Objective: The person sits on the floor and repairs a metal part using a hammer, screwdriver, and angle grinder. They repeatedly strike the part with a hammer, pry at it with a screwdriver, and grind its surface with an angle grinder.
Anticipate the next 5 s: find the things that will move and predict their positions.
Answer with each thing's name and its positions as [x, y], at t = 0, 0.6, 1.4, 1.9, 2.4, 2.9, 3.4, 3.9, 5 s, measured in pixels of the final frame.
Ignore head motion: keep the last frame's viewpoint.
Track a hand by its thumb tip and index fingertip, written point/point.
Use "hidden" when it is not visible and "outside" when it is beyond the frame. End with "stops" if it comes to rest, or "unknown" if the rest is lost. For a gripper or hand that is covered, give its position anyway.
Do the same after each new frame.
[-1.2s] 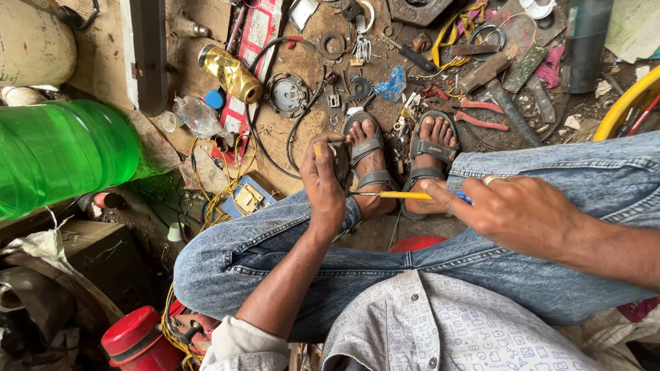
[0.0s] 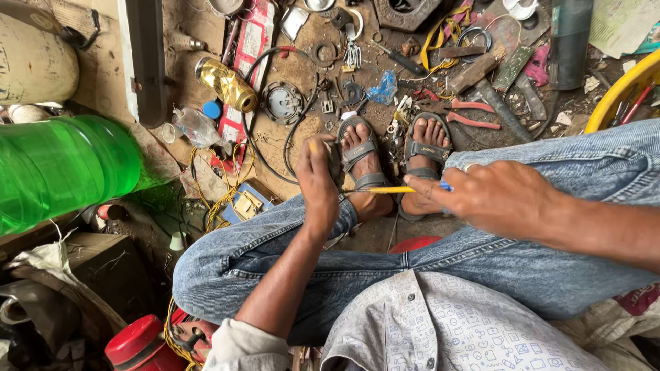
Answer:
yellow and blue screwdriver: [406, 190] [418, 203] [420, 206] [411, 196] [419, 197] [418, 204] [410, 193] [419, 209] [415, 196]
left hand: [316, 141]/[334, 140] [319, 153]/[339, 145] [326, 152]/[346, 149] [315, 144]/[338, 147] [325, 155]/[340, 147] [323, 155]/[341, 150] [317, 145]/[335, 142] [316, 162]/[336, 150] [310, 154]/[334, 149]
right hand: [454, 200]/[414, 181] [452, 220]/[429, 205] [454, 226]/[440, 215] [458, 202]/[426, 180] [466, 214]/[427, 193] [453, 221]/[427, 203] [467, 198]/[425, 188] [459, 223]/[431, 209] [456, 210]/[422, 188]

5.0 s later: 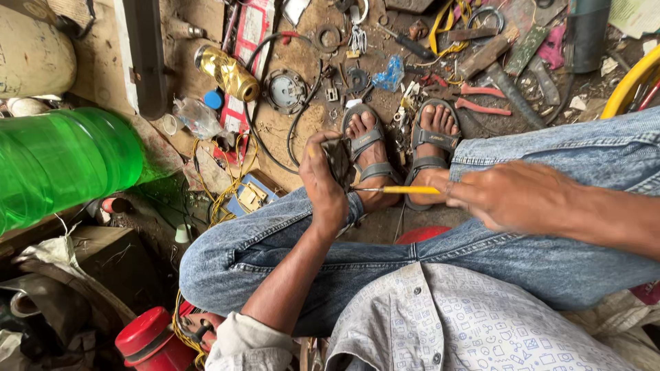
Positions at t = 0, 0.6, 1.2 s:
left hand: [313, 148]/[338, 142] [323, 148]/[344, 140] [328, 147]/[348, 140]
right hand: [462, 204]/[427, 181] [458, 213]/[435, 201] [463, 215]/[438, 198]

